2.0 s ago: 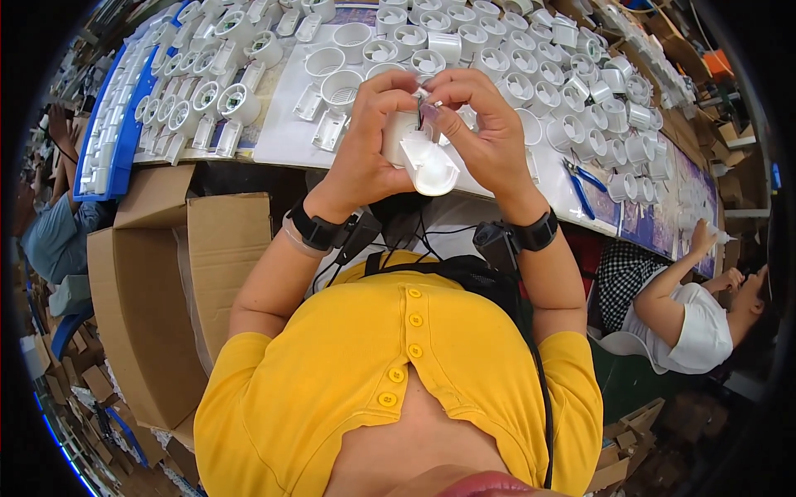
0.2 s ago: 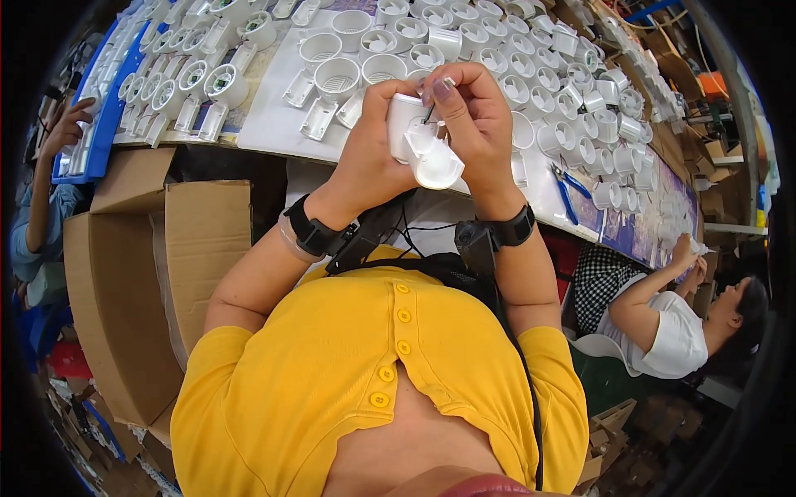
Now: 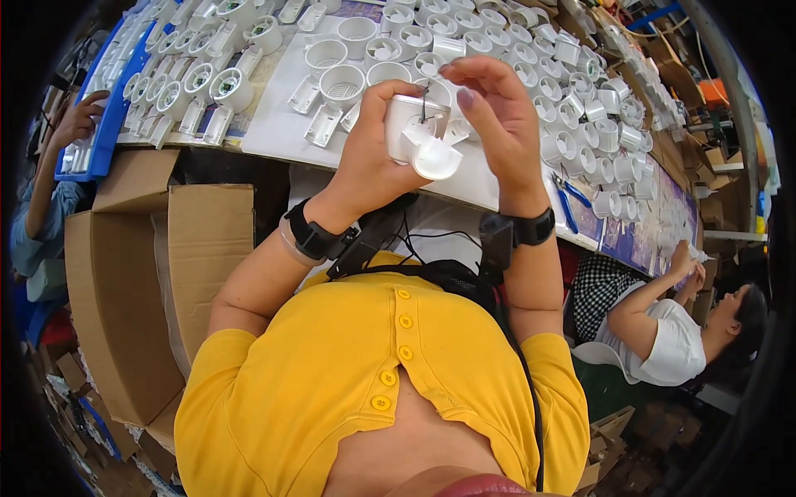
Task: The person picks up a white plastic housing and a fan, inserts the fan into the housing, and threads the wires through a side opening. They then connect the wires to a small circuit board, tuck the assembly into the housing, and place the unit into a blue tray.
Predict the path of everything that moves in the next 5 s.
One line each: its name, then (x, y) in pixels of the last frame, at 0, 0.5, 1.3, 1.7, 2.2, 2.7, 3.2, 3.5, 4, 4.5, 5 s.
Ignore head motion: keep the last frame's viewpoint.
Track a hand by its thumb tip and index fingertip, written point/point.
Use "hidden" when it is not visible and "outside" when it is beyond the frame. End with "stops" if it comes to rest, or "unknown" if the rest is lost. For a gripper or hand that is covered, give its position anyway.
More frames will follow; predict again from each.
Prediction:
white fan housing with fan and wires fitted: (414, 130) (407, 129) (419, 105) (412, 105) (410, 102) (435, 100) (432, 105) (453, 85) (416, 96) (386, 75) (377, 64)
left hand: (437, 155)/(413, 90) (434, 157)/(408, 90) (421, 118)/(416, 58) (415, 98)/(405, 60) (413, 92)/(403, 56) (420, 94)/(414, 42) (412, 82)/(418, 52) (452, 111)/(426, 53) (413, 122)/(409, 57) (376, 79)/(368, 34) (350, 59)/(358, 26)
right hand: (453, 93)/(451, 76) (436, 103)/(431, 91) (447, 108)/(435, 74) (420, 109)/(429, 77) (453, 93)/(444, 72) (481, 73)/(455, 61) (487, 72)/(446, 67) (517, 65)/(468, 47) (423, 139)/(443, 55) (374, 98)/(400, 33) (372, 87)/(398, 26)

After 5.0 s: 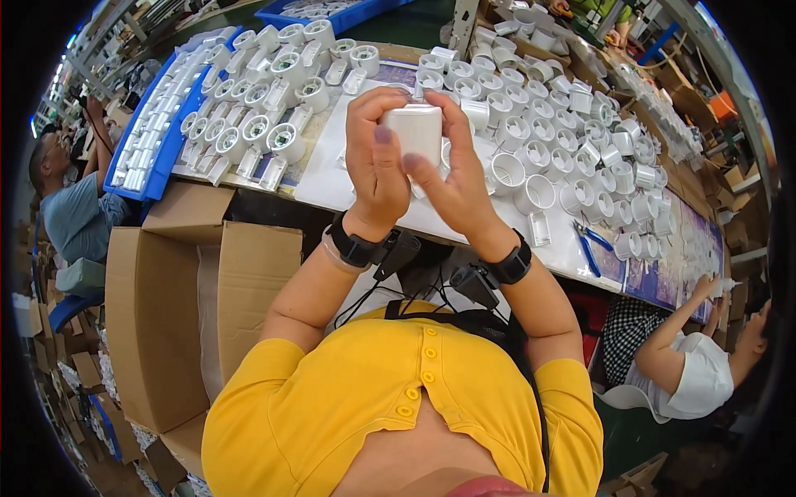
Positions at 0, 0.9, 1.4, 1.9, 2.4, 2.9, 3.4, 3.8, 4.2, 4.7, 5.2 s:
white fan housing with fan and wires fitted: (413, 134) (427, 137) (417, 143) (416, 145) (443, 150) (440, 154) (428, 164) (435, 194) (418, 195) (366, 189) (357, 189)
left hand: (392, 130)/(397, 101) (425, 143)/(399, 88) (421, 148)/(393, 107) (429, 138)/(407, 109) (436, 155)/(413, 101) (440, 154)/(422, 114) (433, 187)/(414, 110) (435, 229)/(412, 147) (418, 225)/(398, 131) (403, 172)/(395, 128) (416, 219)/(406, 162)
right hand: (410, 153)/(429, 100) (459, 124)/(440, 88) (438, 144)/(431, 107) (440, 135)/(436, 108) (478, 123)/(445, 105) (477, 125)/(455, 119) (472, 189)/(458, 137) (480, 218)/(462, 164) (451, 232)/(427, 163) (419, 213)/(400, 143) (409, 195)/(392, 137)

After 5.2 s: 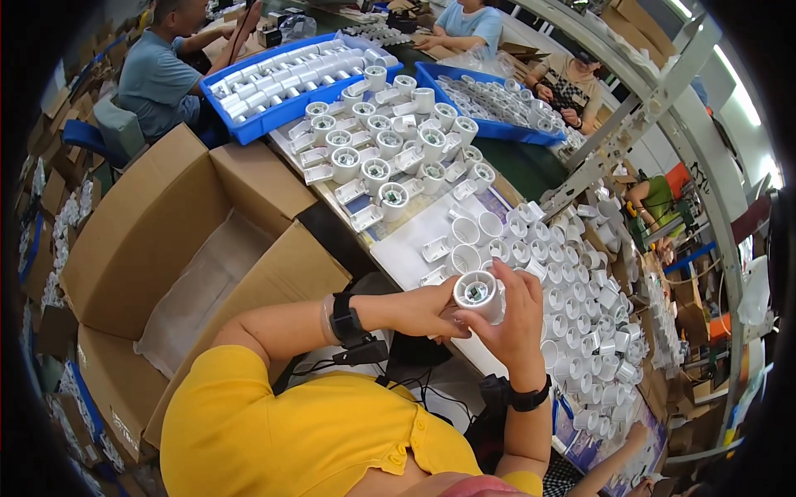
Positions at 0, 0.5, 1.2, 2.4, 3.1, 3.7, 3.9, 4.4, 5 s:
white fan housing with fan and wires fitted: (478, 296) (349, 114) (359, 94) (381, 92) stops
white plastic fan housing with handle: (489, 226) (489, 226) (489, 226) (489, 226) (495, 205) (534, 320) (531, 332) (528, 331) (494, 349)
left hand: (467, 329)/(478, 283) (351, 139)/(353, 118) (362, 108)/(353, 101) (428, 219)/(439, 197) (484, 191)/(473, 183) (533, 292)/(527, 279) (531, 293)/(519, 313) (522, 303)/(512, 330) (479, 359)/(501, 321)
right hand: (473, 310)/(496, 266) (525, 365)/(531, 351) (526, 394)/(527, 389) (533, 408)/(537, 401) (531, 397)/(534, 389) (526, 336)/(554, 301) (522, 351)/(555, 313) (495, 352)/(526, 344) (569, 382)/(575, 375)

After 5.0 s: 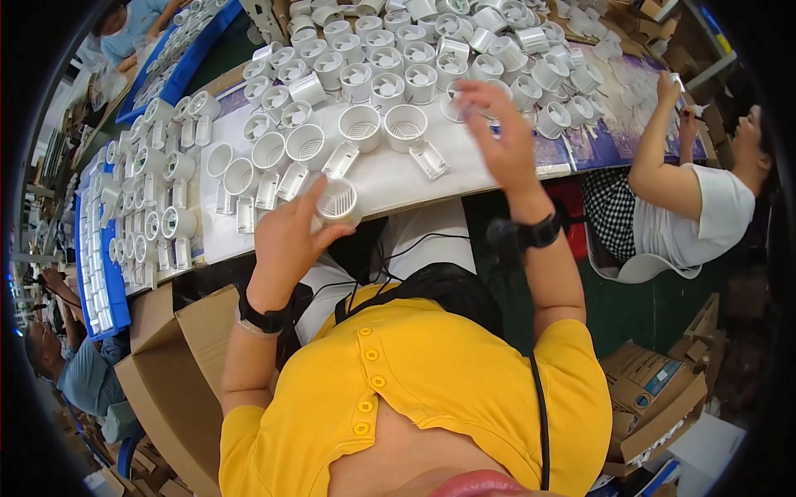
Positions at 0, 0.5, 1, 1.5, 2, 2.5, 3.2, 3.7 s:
white plastic fan housing with handle: (335, 201) (324, 199) (264, 180) (289, 193) (332, 203) (307, 210) (312, 190) (315, 186)
round white fan insert with wires: (456, 103) (462, 89) (371, 89) (359, 155) (377, 178) hidden hidden hidden
left hand: (345, 219)/(313, 172) (330, 218)/(313, 184) (236, 213)/(286, 147) (278, 242)/(305, 145) (307, 233)/(347, 171) (282, 230)/(322, 178) (308, 201)/(306, 181) (309, 199)/(300, 170)
right hand: (456, 125)/(457, 109) (459, 84)/(470, 57) (394, 84)/(364, 80) (360, 159)/(355, 125) (375, 189)/(360, 162) (365, 183)/(361, 175) (350, 194)/(343, 190) (329, 184)/(330, 178)

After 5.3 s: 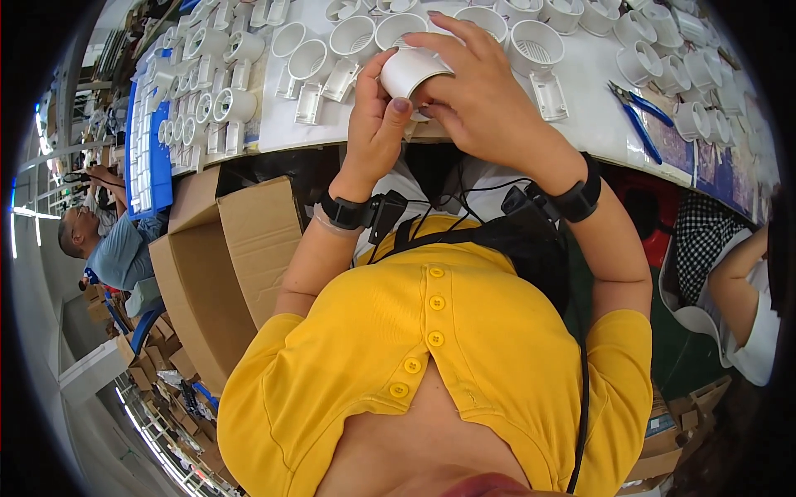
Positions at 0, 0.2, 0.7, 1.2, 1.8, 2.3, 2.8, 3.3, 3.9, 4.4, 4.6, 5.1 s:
white plastic fan housing with handle: (414, 77) (405, 72) (434, 70) (441, 73) (441, 73) (441, 72) (444, 74) (445, 81) (425, 78) (419, 78) (419, 74) (432, 73)
left hand: (404, 96)/(391, 50) (400, 86)/(389, 48) (436, 109)/(412, 45) (439, 111)/(420, 49) (440, 109)/(416, 43) (441, 109)/(418, 43) (446, 111)/(423, 44) (444, 117)/(427, 50) (419, 110)/(398, 45) (418, 113)/(401, 46) (420, 109)/(406, 46) (430, 103)/(413, 46)
right hand: (434, 97)/(423, 93) (440, 110)/(429, 105) (463, 106)/(454, 99) unknown

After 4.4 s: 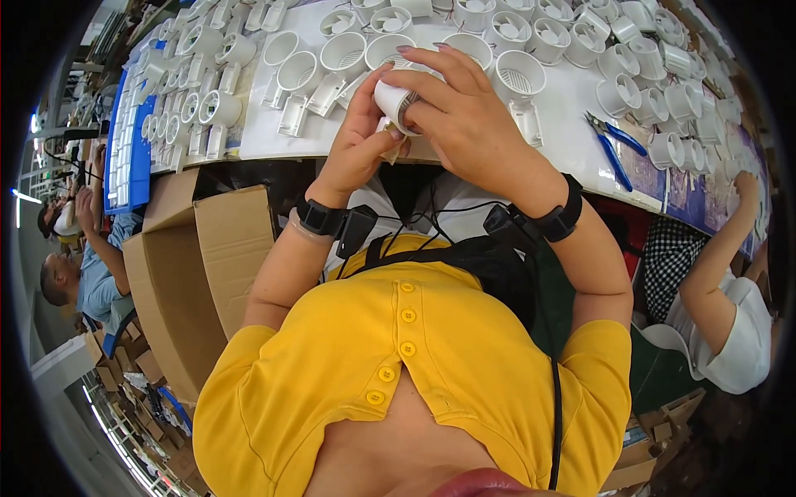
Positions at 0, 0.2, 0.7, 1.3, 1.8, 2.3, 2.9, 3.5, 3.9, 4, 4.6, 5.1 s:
white plastic fan housing with handle: (403, 99) (403, 96) (416, 95) (414, 93) (407, 88) (379, 73) (372, 98) (345, 106) (355, 118) (360, 120) (425, 48) (433, 59)
round white fan insert with wires: hidden hidden hidden hidden (460, 117) (448, 95) (378, 89) (356, 92) (357, 110) (361, 115) (450, 37) (466, 42)
left hand: (398, 133)/(389, 66) (400, 130)/(393, 66) (411, 125)/(400, 67) (409, 127)/(397, 65) (401, 121)/(384, 58) (385, 112)/(354, 49) (355, 119)/(378, 69) (350, 124)/(373, 73) (366, 135)/(380, 78) (371, 137)/(385, 79) (419, 81)/(408, 61) (419, 89)/(410, 76)
right hand: (422, 125)/(419, 122) (432, 134)/(426, 128) (436, 129)/(432, 124) (436, 124)/(431, 114) (445, 133)/(445, 82) (444, 122)/(434, 53) (392, 109)/(333, 60) (372, 109)/(312, 73) (381, 137)/(306, 89) (387, 142)/(308, 89) (458, 76)/(407, 2) (471, 83)/(435, 10)

